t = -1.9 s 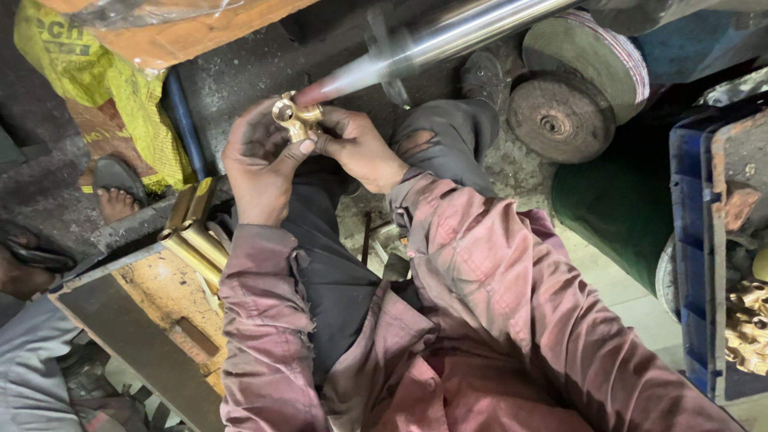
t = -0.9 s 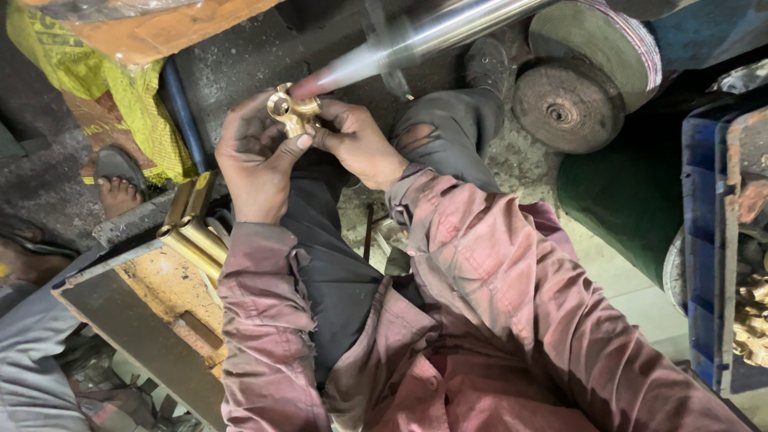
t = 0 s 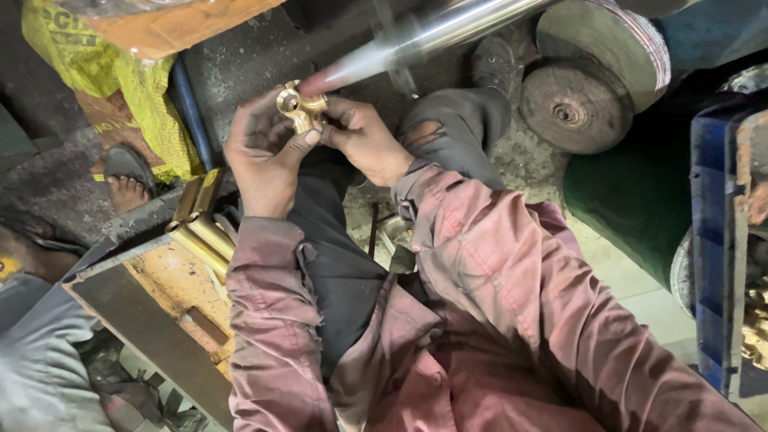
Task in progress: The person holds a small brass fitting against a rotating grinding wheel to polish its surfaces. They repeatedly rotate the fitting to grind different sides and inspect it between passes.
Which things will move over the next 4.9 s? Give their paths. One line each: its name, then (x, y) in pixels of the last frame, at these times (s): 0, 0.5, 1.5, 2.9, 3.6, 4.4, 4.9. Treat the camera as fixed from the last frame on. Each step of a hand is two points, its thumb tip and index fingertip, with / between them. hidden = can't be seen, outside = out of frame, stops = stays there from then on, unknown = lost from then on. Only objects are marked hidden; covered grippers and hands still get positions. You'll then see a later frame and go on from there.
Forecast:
small brass cross fitting: (301, 107) (318, 192) (335, 238) (334, 232) (334, 234) (331, 223) (300, 160)
left hand: (319, 132)/(284, 93) (328, 236)/(299, 200) (325, 264)/(304, 225) (320, 254)/(302, 225) (320, 258)/(301, 232) (306, 232)/(299, 211) (274, 148)/(270, 131)
right hand: (313, 130)/(302, 109) (335, 206)/(320, 168) (338, 252)/(342, 222) (348, 246)/(349, 214) (350, 244)/(347, 212) (350, 224)/(338, 201) (318, 162)/(306, 148)

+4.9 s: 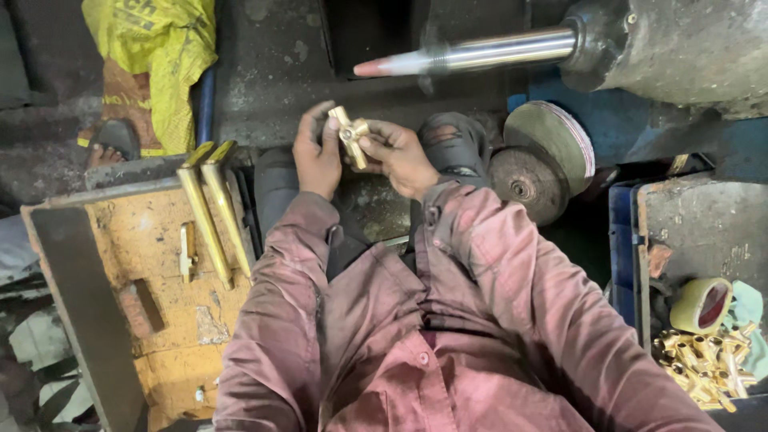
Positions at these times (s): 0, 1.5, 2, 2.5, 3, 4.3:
small brass cross fitting: (349, 134) (348, 89) (351, 89) stops
left hand: (333, 119)/(332, 105) (331, 60)/(342, 64) (334, 59)/(344, 64) stops
right hand: (364, 139)/(354, 127) (361, 105)/(358, 94) (362, 104)/(362, 96) stops

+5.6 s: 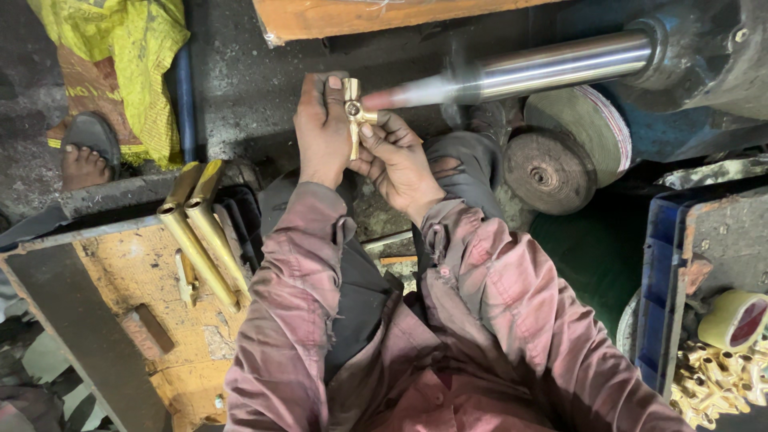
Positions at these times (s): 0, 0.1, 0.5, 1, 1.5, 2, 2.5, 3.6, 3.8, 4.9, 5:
small brass cross fitting: (355, 113) (355, 113) (355, 114) (347, 158) (374, 284) (387, 298) (373, 283) (352, 272) (352, 279) (334, 216) (329, 183)
left hand: (333, 79)/(340, 85) (333, 78)/(342, 84) (334, 80)/(342, 87) (325, 124)/(326, 120) (363, 258)/(376, 243) (373, 335)/(364, 297) (370, 303)/(356, 271) (341, 277)/(338, 255) (338, 282)/(338, 258) (320, 225)/(325, 209) (314, 189)/(318, 175)
right hand: (369, 130)/(364, 119) (369, 130)/(364, 119) (370, 130)/(364, 120) (364, 170)/(356, 159) (405, 289)/(396, 271) (413, 320)/(402, 253) (391, 307)/(381, 248) (381, 285)/(381, 275) (379, 295)/(382, 286) (369, 227)/(364, 213) (366, 194)/(358, 178)

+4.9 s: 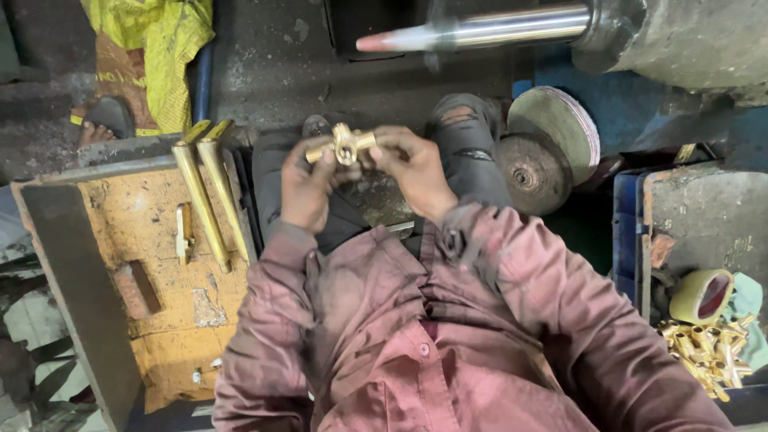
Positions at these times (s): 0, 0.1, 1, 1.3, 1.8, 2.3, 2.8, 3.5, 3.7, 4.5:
small brass cross fitting: (343, 144) (339, 113) (349, 66) (350, 63) (350, 60) (349, 57) stops
left hand: (330, 152)/(334, 141) (326, 118)/(329, 109) (336, 61)/(337, 59) (337, 60)/(336, 56) (338, 58)/(336, 53) stops
right hand: (375, 153)/(370, 140) (373, 123)/(366, 108) (379, 76)/(376, 69) (380, 71)/(375, 66) (380, 68)/(377, 62) stops

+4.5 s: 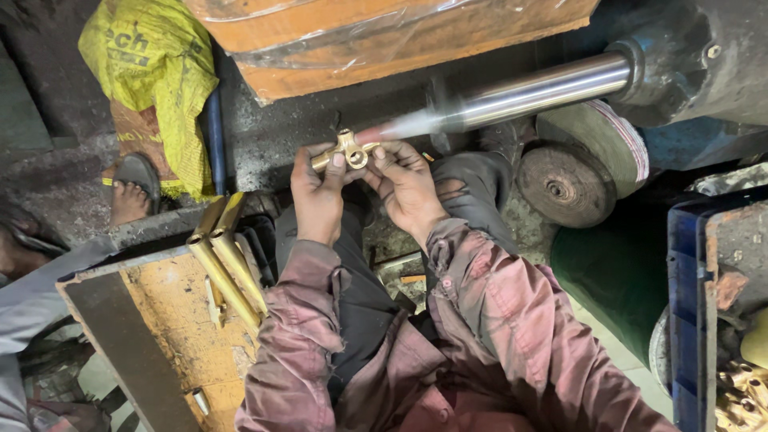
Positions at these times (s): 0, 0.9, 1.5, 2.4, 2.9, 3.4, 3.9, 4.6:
small brass cross fitting: (349, 151) (348, 153) (345, 174) (344, 357) (338, 317) (341, 309) (340, 312) (346, 302)
left hand: (340, 154)/(335, 147) (337, 155)/(334, 148) (330, 178)/(329, 170) (319, 352)/(333, 326) (320, 305)/(330, 292) (326, 292)/(333, 284) (328, 291)/(335, 285) (335, 290)/(338, 281)
right hand: (381, 155)/(378, 148) (379, 153)/(376, 148) (377, 177)/(375, 170) (371, 391)/(375, 384) (361, 339)/(364, 333) (359, 334)/(363, 328) (358, 341)/(360, 334) (362, 328)/(367, 320)

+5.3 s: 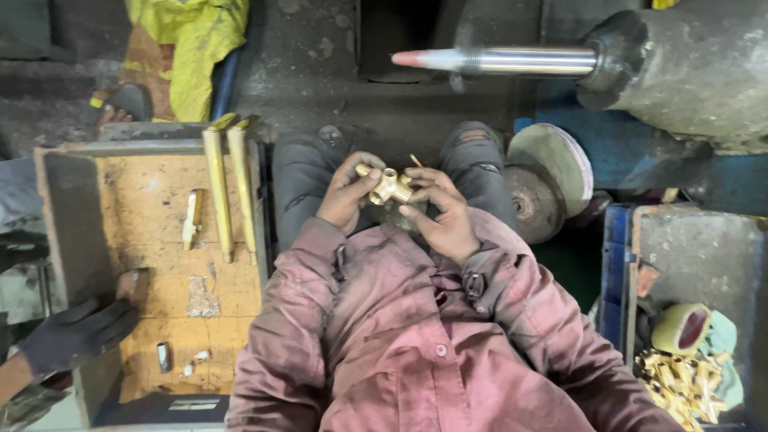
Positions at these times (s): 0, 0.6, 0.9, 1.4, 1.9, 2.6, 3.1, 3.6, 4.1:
small brass cross fitting: (388, 186) (412, 190) (426, 190) (393, 190) (393, 193) (384, 199) (383, 192) (378, 119) (388, 79)
left hand: (379, 173)/(380, 169) (406, 179)/(407, 170) (424, 179)/(425, 175) (382, 193)/(377, 178) (395, 210)/(385, 184) (385, 207)/(377, 182) (374, 189)/(375, 175) (366, 108)/(367, 100) (381, 60)/(380, 57)
right hand: (404, 211)/(411, 203) (424, 215)/(430, 208) (437, 219)/(441, 213) (411, 201)/(421, 202) (413, 192)/(406, 172) (403, 197)/(387, 187) (401, 208)/(388, 176) (382, 147)/(381, 118) (385, 107)/(382, 82)

